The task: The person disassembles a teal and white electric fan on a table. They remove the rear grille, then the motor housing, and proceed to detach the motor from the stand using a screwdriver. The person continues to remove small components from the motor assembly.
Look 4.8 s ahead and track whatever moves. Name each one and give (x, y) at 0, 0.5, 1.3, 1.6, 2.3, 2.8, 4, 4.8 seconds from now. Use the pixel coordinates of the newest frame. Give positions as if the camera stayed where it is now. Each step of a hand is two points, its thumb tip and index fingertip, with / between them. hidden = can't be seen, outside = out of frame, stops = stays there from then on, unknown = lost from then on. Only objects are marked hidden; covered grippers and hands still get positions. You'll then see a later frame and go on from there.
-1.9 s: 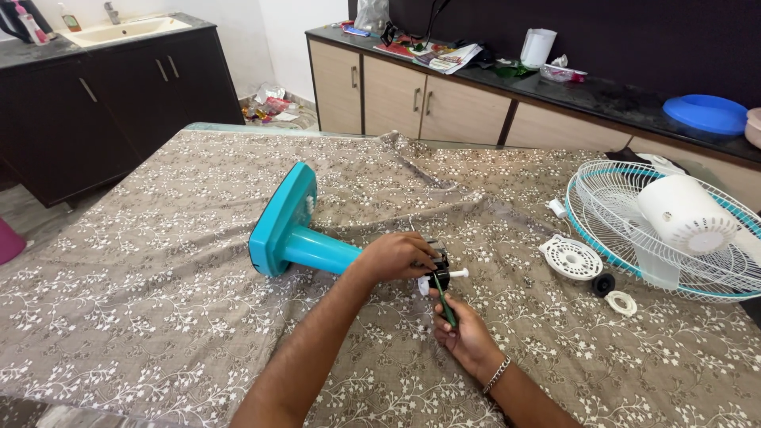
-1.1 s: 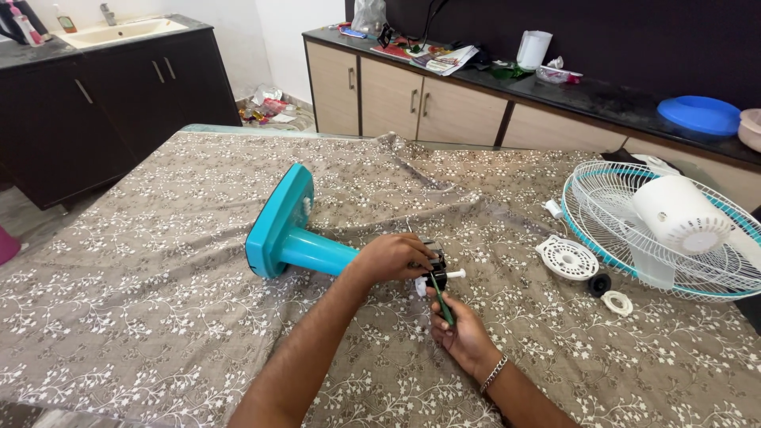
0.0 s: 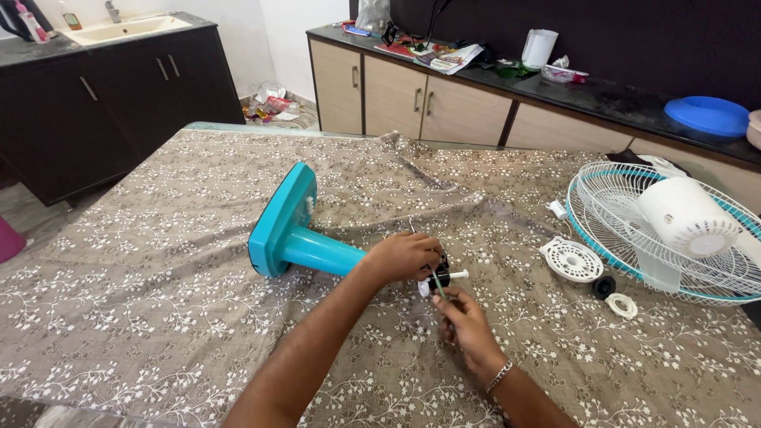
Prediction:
teal fan stand: (297, 239) (298, 238) (297, 243) (303, 239) (303, 233) (307, 227) (298, 228) (294, 228)
fan motor assembly: (439, 269) (438, 269) (423, 263) (427, 254) (430, 262) (431, 259) (427, 261) (424, 261)
green screwdriver: (442, 295) (465, 273) (432, 284) (440, 262) (460, 275) (463, 278) (452, 286) (455, 280)
left hand: (429, 273)/(433, 264) (429, 274)/(428, 269) (400, 283)/(405, 282) (394, 262)/(392, 260) (401, 263)/(403, 258) (369, 250)/(386, 252) (359, 250)/(384, 248) (351, 254)/(377, 247)
right hand: (435, 301)/(433, 300) (463, 271)/(458, 270) (430, 298)/(433, 273) (435, 279)/(437, 253) (443, 278)/(444, 264) (449, 285)/(457, 269) (452, 290)/(449, 275) (452, 285)/(454, 275)

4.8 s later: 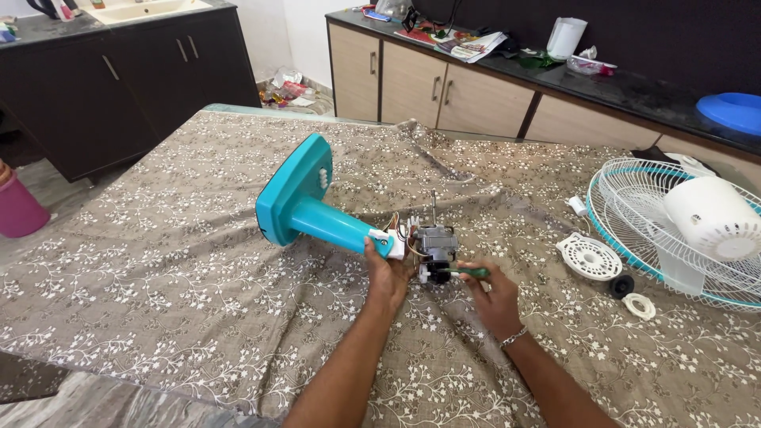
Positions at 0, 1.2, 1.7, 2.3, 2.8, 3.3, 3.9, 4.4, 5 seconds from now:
teal fan stand: (308, 212) (311, 210) (311, 209) (310, 216) (318, 207) (325, 198) (319, 221) (310, 229) (308, 230)
green screwdriver: (468, 271) (444, 280) (446, 276) (445, 280) (454, 277) (470, 262) (483, 263) (468, 261) (466, 264)
left hand: (364, 240)/(390, 234) (368, 240)/(402, 238) (371, 240)/(402, 238) (368, 241)/(396, 237) (379, 237)/(401, 237) (388, 235)/(405, 234) (420, 262)/(403, 255) (437, 263)/(436, 282) (444, 277)/(431, 275)
right hand: (465, 275)/(468, 266) (440, 284)/(441, 271) (441, 282)/(445, 270) (440, 283)/(444, 271) (447, 281)/(451, 269) (463, 265)/(464, 264) (464, 265)/(475, 272) (452, 277)/(466, 258) (452, 280)/(464, 258)

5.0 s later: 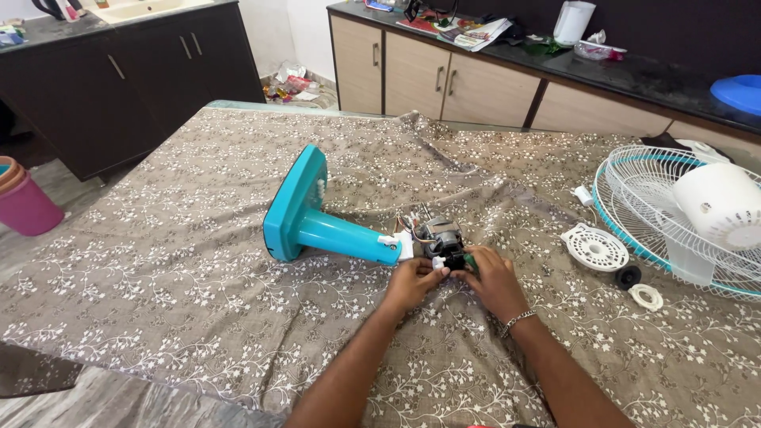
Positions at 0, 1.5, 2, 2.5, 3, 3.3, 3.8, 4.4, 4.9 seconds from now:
green screwdriver: (468, 258) (501, 251) (497, 250) (495, 250) (495, 252) (499, 247) (504, 249) (499, 250) (486, 248)
left hand: (446, 272)/(434, 270) (450, 262)/(439, 273) (445, 253)/(440, 273) (443, 255)/(429, 266) (442, 261)/(436, 271) (445, 265)/(439, 276) stops
right hand: (454, 275)/(467, 252) (484, 252)/(478, 241) (479, 252)/(480, 246) (477, 253)/(481, 251) (479, 253)/(474, 245) (483, 247)/(489, 254) (481, 257)/(486, 254) (479, 252)/(474, 254) (463, 255)/(469, 242)

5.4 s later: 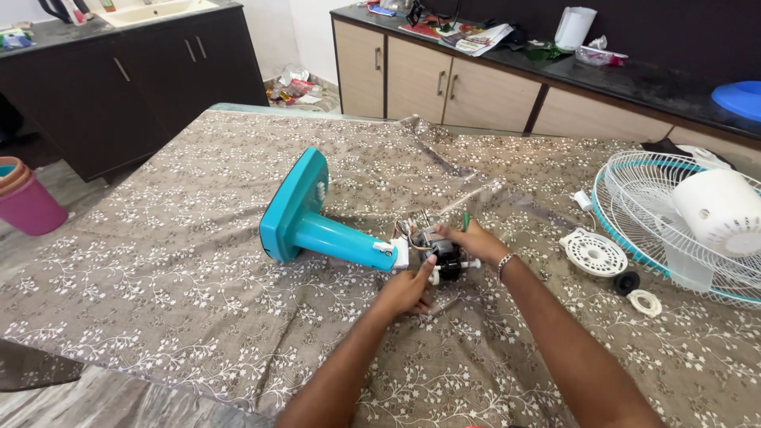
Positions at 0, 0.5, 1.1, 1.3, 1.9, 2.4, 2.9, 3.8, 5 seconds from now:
teal fan stand: (309, 227) (308, 233) (311, 231) (312, 231) (312, 243) (313, 249) stops
green screwdriver: (466, 221) (469, 223) (478, 233) (502, 241) (468, 284) (466, 280) (468, 277) (456, 270) (462, 271)
left hand: (433, 259)/(429, 290) (426, 266)/(419, 199) (450, 244)/(434, 210) (452, 246)/(432, 207) (459, 237)/(432, 237) (462, 244)/(429, 227) (463, 247)/(430, 222) (463, 253)/(438, 230) (464, 252)/(440, 232)
right hand: (439, 230)/(457, 226) (431, 254)/(461, 220) (452, 250)/(470, 218) (493, 239)/(492, 241) (462, 287)/(470, 287) (466, 279)/(467, 279) (466, 279)/(469, 279) (453, 275)/(462, 278) (461, 278)/(467, 275)

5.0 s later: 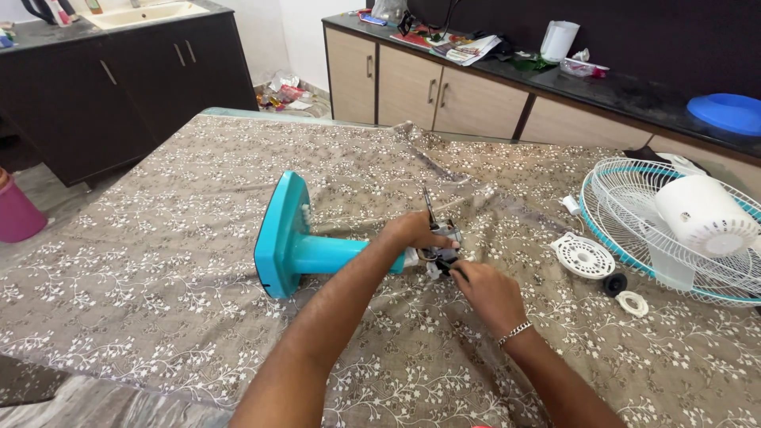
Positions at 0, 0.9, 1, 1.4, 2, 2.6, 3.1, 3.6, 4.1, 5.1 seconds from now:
fan motor assembly: (442, 250) (442, 245) (442, 244) (440, 252) (438, 248) (434, 234) (434, 237) (434, 237) (430, 225) (429, 226)
green screwdriver: (453, 269) hidden hidden hidden (459, 256) (494, 267) (497, 273) stops
left hand: (455, 251)/(431, 232) (454, 250)/(428, 227) (451, 248)/(427, 227) (431, 244)/(426, 225) (447, 239)/(418, 234) (446, 255)/(438, 247) (435, 300)/(432, 290) (435, 298)/(426, 273) (426, 270)/(421, 261) (422, 272)/(417, 273)
right hand: (452, 275)/(458, 273) (446, 265)/(457, 271) (445, 261)/(455, 263) (445, 261)/(449, 256) (458, 269)/(456, 261) (498, 274)/(501, 263) (447, 318)/(446, 287) (455, 280)/(449, 233) (445, 246)/(435, 230) (463, 251)/(459, 248)

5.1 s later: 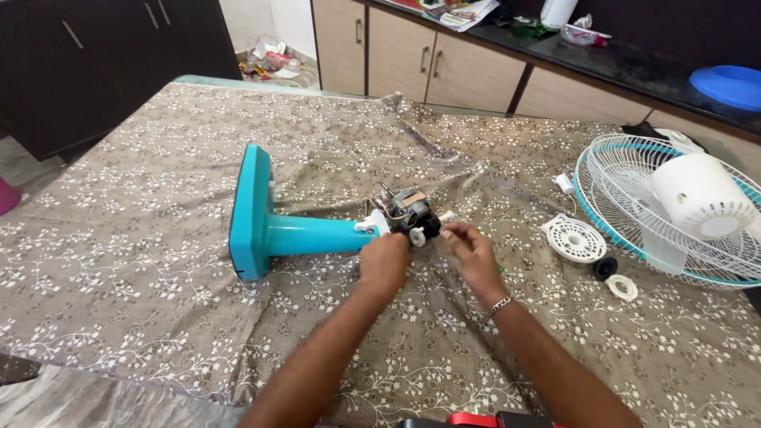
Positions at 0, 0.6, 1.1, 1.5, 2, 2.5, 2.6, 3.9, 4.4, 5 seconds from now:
teal fan stand: (277, 231) (277, 231) (277, 231) (277, 231) (268, 232) (269, 229) (268, 225) (293, 202) (292, 203) (301, 190)
fan motor assembly: (413, 214) (413, 214) (413, 214) (413, 214) (413, 214) (405, 213) (405, 213) (429, 239) stops
left hand: (405, 255)/(399, 256) (454, 247)/(454, 237) (423, 237)/(425, 227) (414, 225)/(414, 215) (388, 215)/(367, 197) (382, 212)/(375, 203) (379, 211)/(373, 201) (436, 279)/(444, 243) (373, 227)/(347, 216) (327, 198)/(311, 196)
right hand: (446, 234)/(443, 231) (489, 246)/(480, 238) (533, 247)/(520, 239) (522, 248)/(515, 242) (438, 246)/(457, 206) (414, 258)/(408, 197) (415, 248)/(403, 200) (476, 257)/(487, 243) (472, 249)/(477, 241) (452, 267)/(450, 255)

